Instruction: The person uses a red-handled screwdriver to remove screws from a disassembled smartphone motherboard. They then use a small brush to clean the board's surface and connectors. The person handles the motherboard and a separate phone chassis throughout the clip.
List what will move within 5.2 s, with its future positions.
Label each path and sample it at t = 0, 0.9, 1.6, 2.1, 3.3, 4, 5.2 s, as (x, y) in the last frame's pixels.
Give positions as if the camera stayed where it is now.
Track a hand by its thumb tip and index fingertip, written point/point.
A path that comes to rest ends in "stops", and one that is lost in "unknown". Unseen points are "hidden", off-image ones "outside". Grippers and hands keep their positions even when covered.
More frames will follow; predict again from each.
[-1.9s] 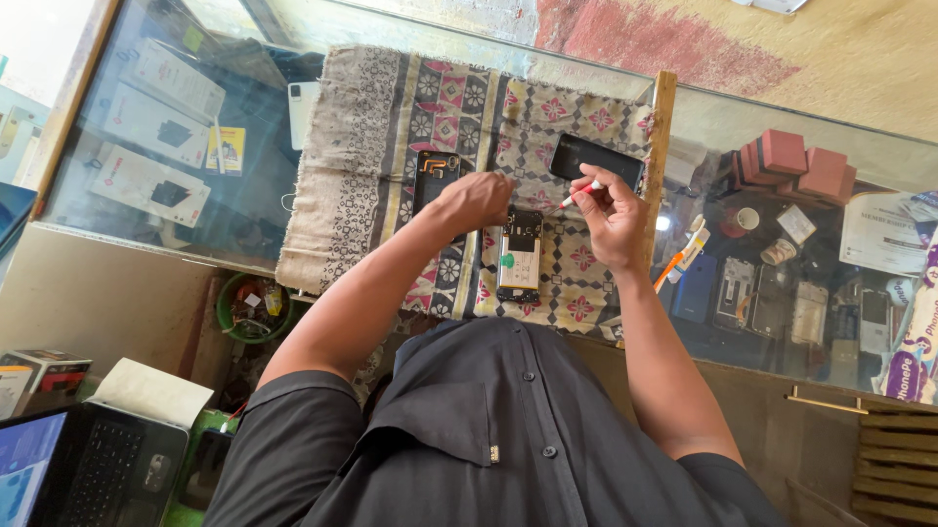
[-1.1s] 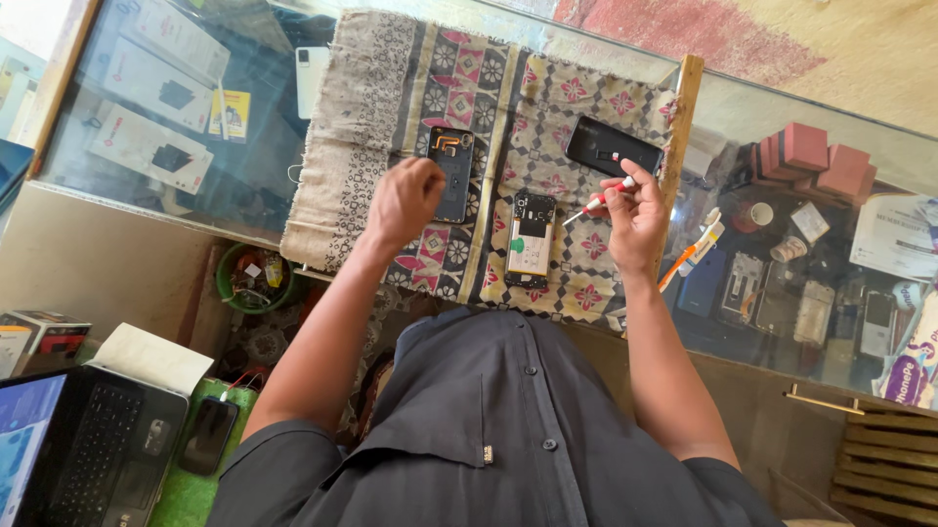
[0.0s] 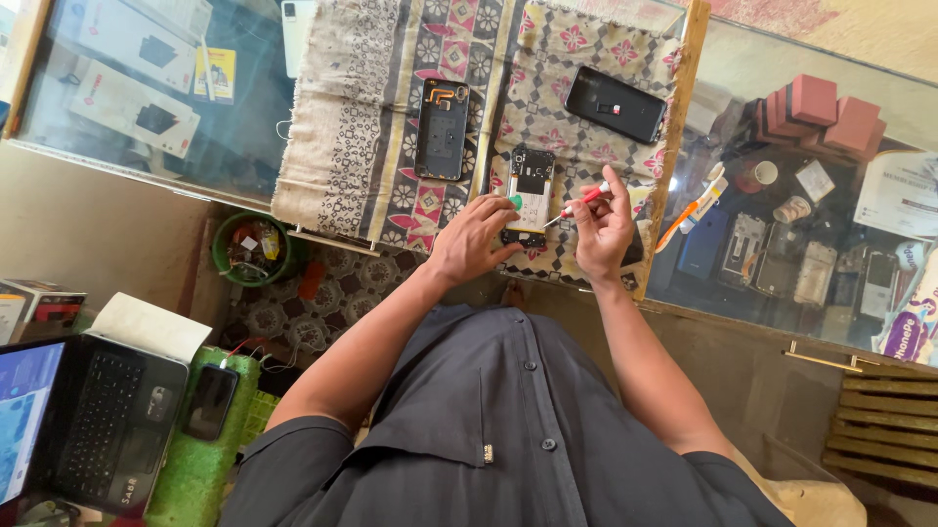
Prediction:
red-handled screwdriver: (582, 201) (545, 186) (588, 145) (646, 148) (593, 174) stops
opened smartphone with exposed battery and motherboard: (529, 198) (538, 200) (541, 207) (543, 212) (542, 222) (545, 221) (555, 218)
small black motherboard cover: (532, 168) (535, 166) (556, 149) (607, 166) (614, 170) stops
left hand: (519, 249)/(516, 215) (530, 249)/(526, 221) (532, 256)/(528, 226) (532, 263)/(531, 232) (529, 240)/(516, 214) (531, 248)/(519, 205) (554, 217)/(542, 213)
right hand: (576, 202)/(605, 170) (549, 188)/(552, 175) (575, 141)/(576, 143) (640, 150)/(642, 130) (544, 230)/(579, 194) (552, 230)/(558, 211) (558, 198)/(558, 181)

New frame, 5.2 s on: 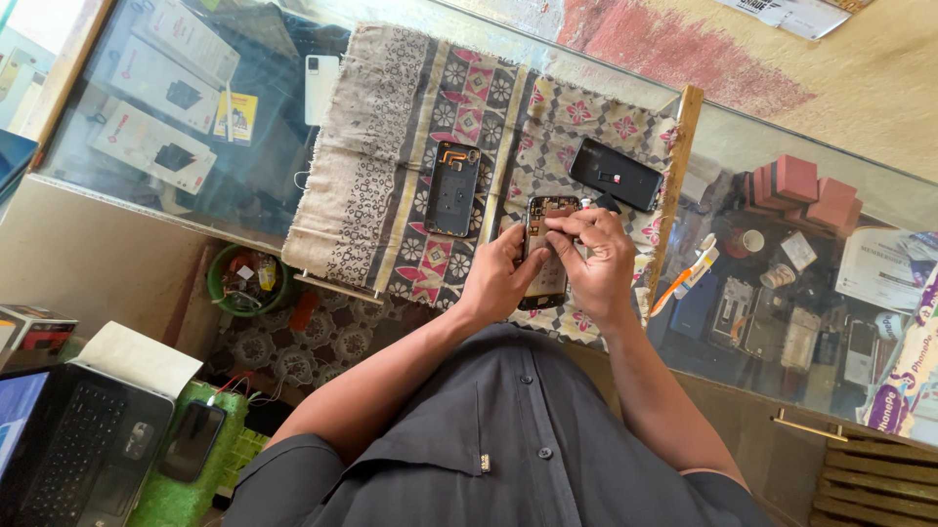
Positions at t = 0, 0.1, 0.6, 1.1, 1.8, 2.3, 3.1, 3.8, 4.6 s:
right hand: (551, 234)/(552, 218) (553, 234)/(553, 219) (561, 243)/(564, 229) (552, 241)/(558, 231) (548, 245)/(553, 233) (550, 248)/(553, 237) (551, 244)/(552, 230) stops

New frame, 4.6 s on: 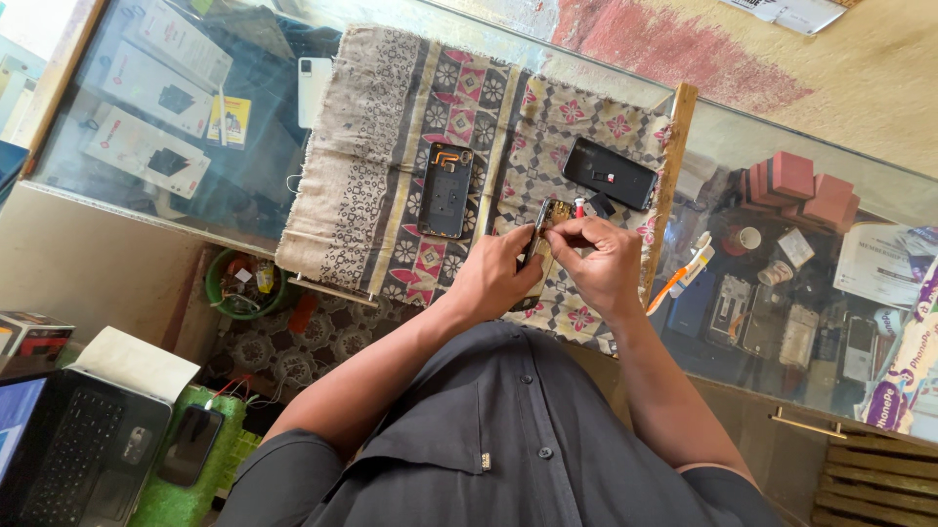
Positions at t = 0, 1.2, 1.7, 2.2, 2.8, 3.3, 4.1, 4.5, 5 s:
opened smartphone with exposed battery and motherboard: (541, 256) (538, 257) (537, 267) (535, 268) (534, 249) (531, 233) (532, 257) stops
left hand: (544, 256)/(537, 237) (537, 264)/(533, 245) (535, 268)/(530, 253) (530, 265)/(523, 264) (526, 249)/(530, 222) (542, 254)/(513, 217) (548, 293)/(504, 201) stops
right hand: (552, 233)/(556, 229) (551, 244)/(561, 239) (569, 236)/(575, 238) (609, 219)/(604, 223) (565, 292)/(557, 270) (529, 279)/(540, 217) (534, 319)/(530, 244) stops

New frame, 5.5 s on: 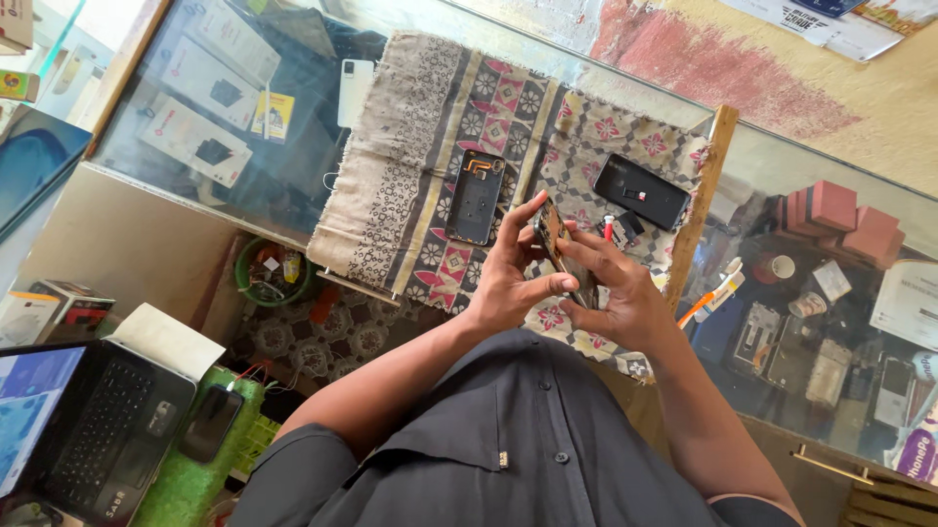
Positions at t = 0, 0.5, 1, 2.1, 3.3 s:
opened smartphone with exposed battery and motherboard: (566, 256) (604, 299) (609, 317) (600, 286) (580, 249)
left hand: (574, 287)/(543, 195) (556, 290)/(569, 263) (557, 307)/(578, 293) (571, 283)/(591, 271) (566, 221)/(568, 236)
right hand: (564, 310)/(563, 243) (612, 343)/(623, 250) (626, 364)/(657, 245) (592, 321)/(595, 262) (558, 265)/(619, 218)

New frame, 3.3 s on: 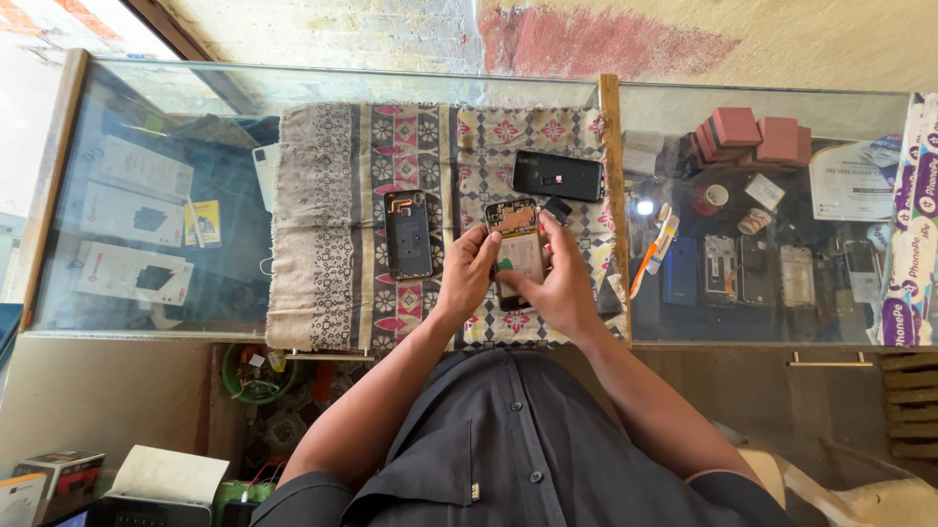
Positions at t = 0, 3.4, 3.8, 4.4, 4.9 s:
opened smartphone with exposed battery and motherboard: (517, 255) (498, 263) (497, 257) (511, 279) (508, 280)
left hand: (497, 233)/(505, 245) (481, 239)/(487, 247) (479, 236)/(489, 240) (502, 250)/(498, 269) (497, 251)/(498, 264)

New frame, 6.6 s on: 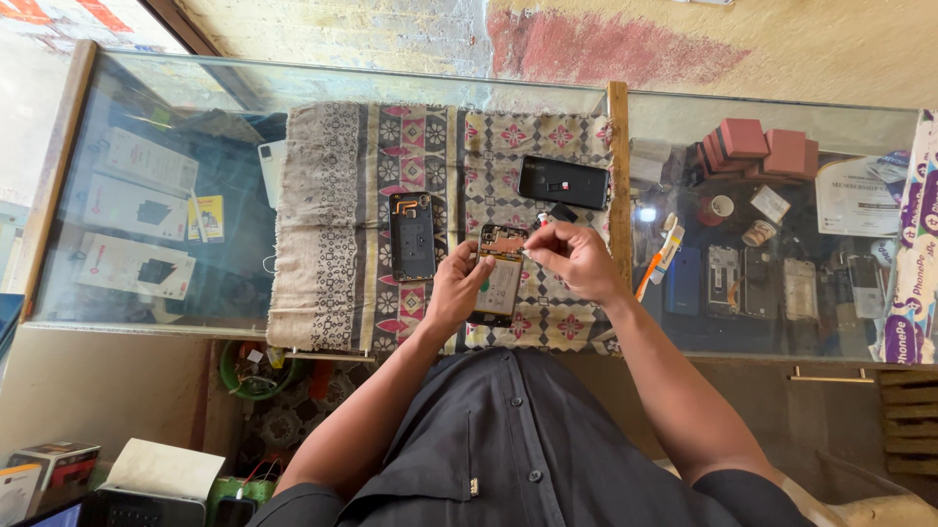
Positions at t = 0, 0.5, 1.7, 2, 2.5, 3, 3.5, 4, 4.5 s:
opened smartphone with exposed battery and motherboard: (498, 275) (502, 272) (509, 270) (509, 271) (510, 270) (508, 267) (509, 268) (507, 266) (510, 260)
small silver metal shield plate: (541, 220) (503, 250) (495, 243) (495, 244) (496, 245) (496, 242) (494, 243) (494, 243) (498, 235)
left hand: (491, 257)/(494, 250) (492, 247)/(497, 255) (490, 243)/(502, 240) (492, 244)/(503, 243) (492, 244)/(503, 242) (491, 242)/(501, 238) (491, 242)/(501, 242) (492, 243)/(499, 239) (485, 235)/(502, 235)
right hand: (532, 253)/(532, 250) (512, 248)/(521, 225) (502, 239)/(511, 220) (502, 239)/(511, 221) (500, 240)/(510, 220) (498, 238)/(508, 216) (499, 239)/(511, 218) (496, 239)/(510, 212) (519, 221)/(531, 200)

